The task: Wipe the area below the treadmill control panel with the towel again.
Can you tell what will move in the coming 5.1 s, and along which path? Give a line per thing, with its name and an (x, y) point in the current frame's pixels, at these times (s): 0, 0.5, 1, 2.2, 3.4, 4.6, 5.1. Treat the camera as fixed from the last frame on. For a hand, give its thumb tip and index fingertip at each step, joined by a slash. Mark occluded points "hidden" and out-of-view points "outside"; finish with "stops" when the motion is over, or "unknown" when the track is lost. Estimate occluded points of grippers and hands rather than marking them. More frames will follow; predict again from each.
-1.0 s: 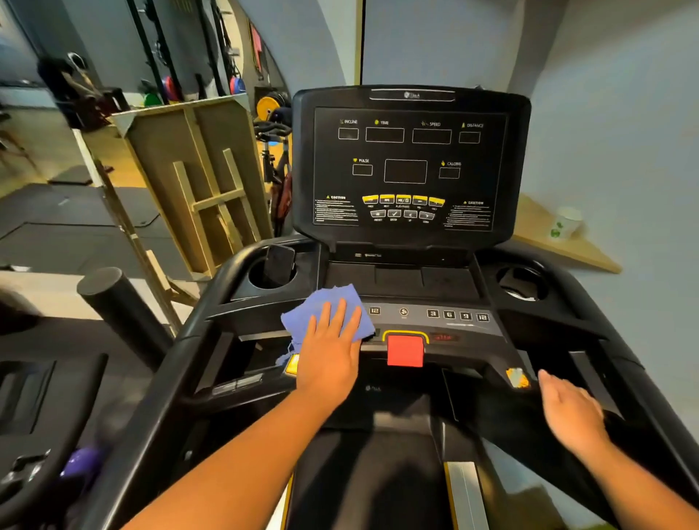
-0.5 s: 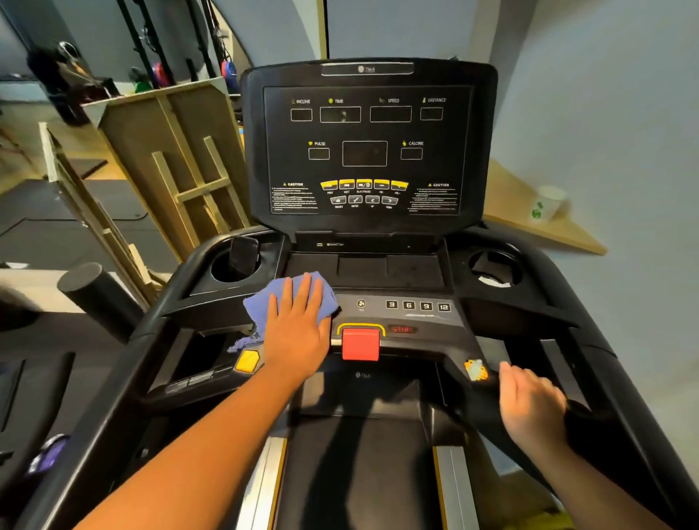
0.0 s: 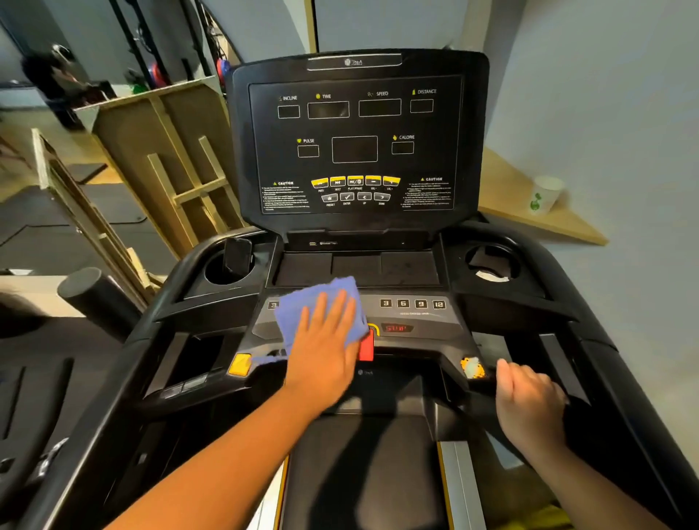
blue towel: (319, 315) (306, 313) (284, 311) (383, 299) (371, 298) (383, 313) (431, 333)
left hand: (353, 337)/(349, 301) (343, 329)/(332, 292) (324, 321)/(313, 286) (415, 326)/(414, 290) (407, 318)/(403, 284) (424, 328)/(408, 290) (452, 374)/(465, 335)
right hand: (513, 367)/(511, 388) (510, 370)/(505, 384) (502, 360)/(503, 391) (487, 402)/(506, 383) (499, 357)/(507, 393) (495, 392)/(511, 388) (504, 360)/(508, 392)

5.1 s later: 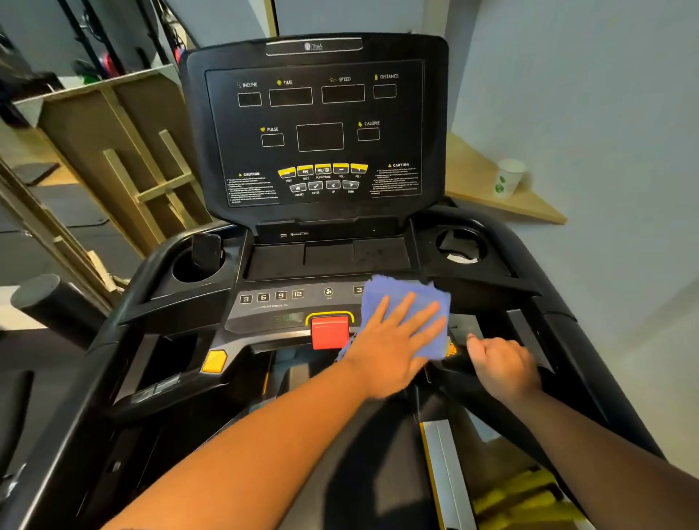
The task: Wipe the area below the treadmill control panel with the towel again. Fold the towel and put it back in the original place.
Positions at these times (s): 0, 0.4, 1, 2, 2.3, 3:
blue towel: (404, 316) (270, 301) (378, 302) (461, 373) (475, 363) (505, 368)
left hand: (426, 354)/(437, 315) (305, 321)/(299, 288) (418, 326)/(406, 287) (444, 357)/(446, 338) (434, 354)/(451, 340) (506, 330)/(527, 325)
right hand: (475, 337)/(480, 366) (465, 356)/(479, 370) (481, 375)/(481, 351) (496, 365)/(478, 342) (519, 362)/(495, 349) (544, 415)/(529, 392)

